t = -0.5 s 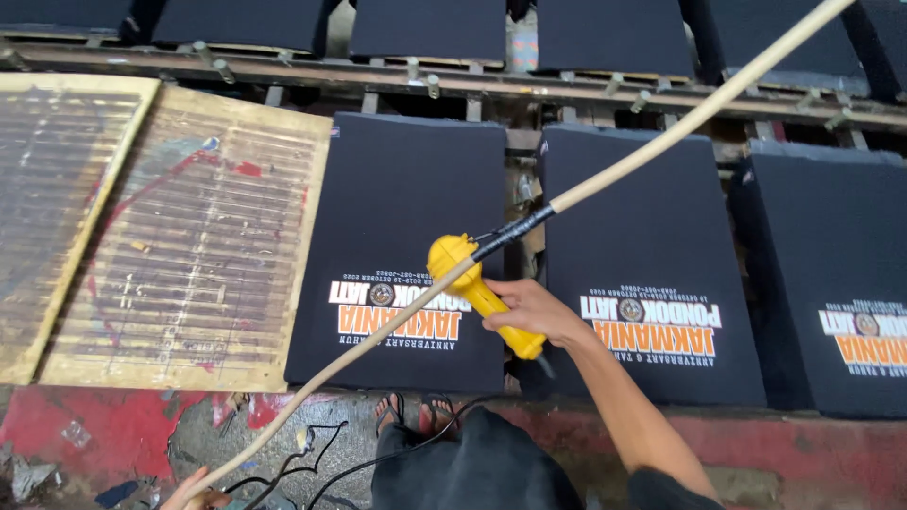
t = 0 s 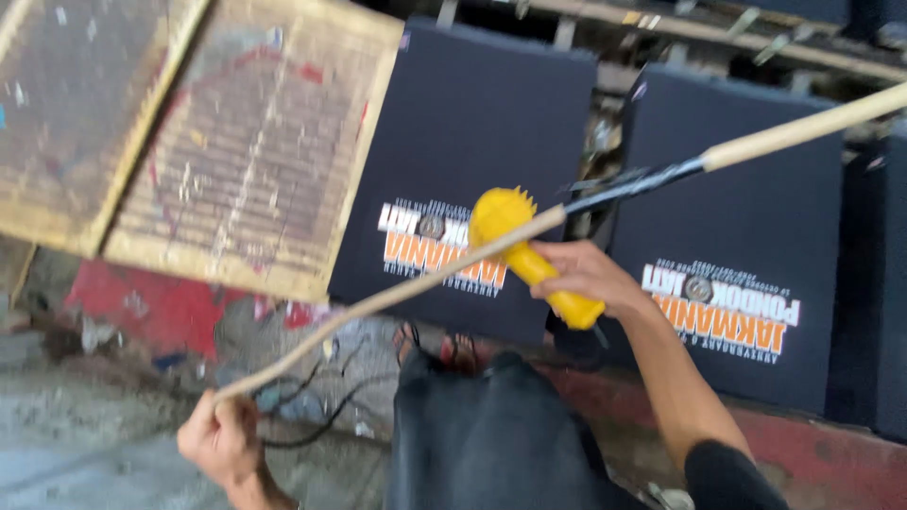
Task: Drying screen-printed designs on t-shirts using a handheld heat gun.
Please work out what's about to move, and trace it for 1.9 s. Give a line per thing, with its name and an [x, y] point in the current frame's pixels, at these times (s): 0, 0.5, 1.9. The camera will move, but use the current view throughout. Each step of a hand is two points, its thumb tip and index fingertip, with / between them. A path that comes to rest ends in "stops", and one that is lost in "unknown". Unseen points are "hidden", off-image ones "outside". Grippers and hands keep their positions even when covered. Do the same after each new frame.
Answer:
yellow heat gun: [527, 259] [525, 242] [480, 231]
beige power cable with black tape: [524, 232] [524, 276] [507, 314]
left hand: [226, 407]/[249, 417] [198, 419]/[218, 443] [219, 419]/[244, 425]
right hand: [531, 293]/[513, 249] [530, 278]/[515, 234] [483, 264]/[467, 225]

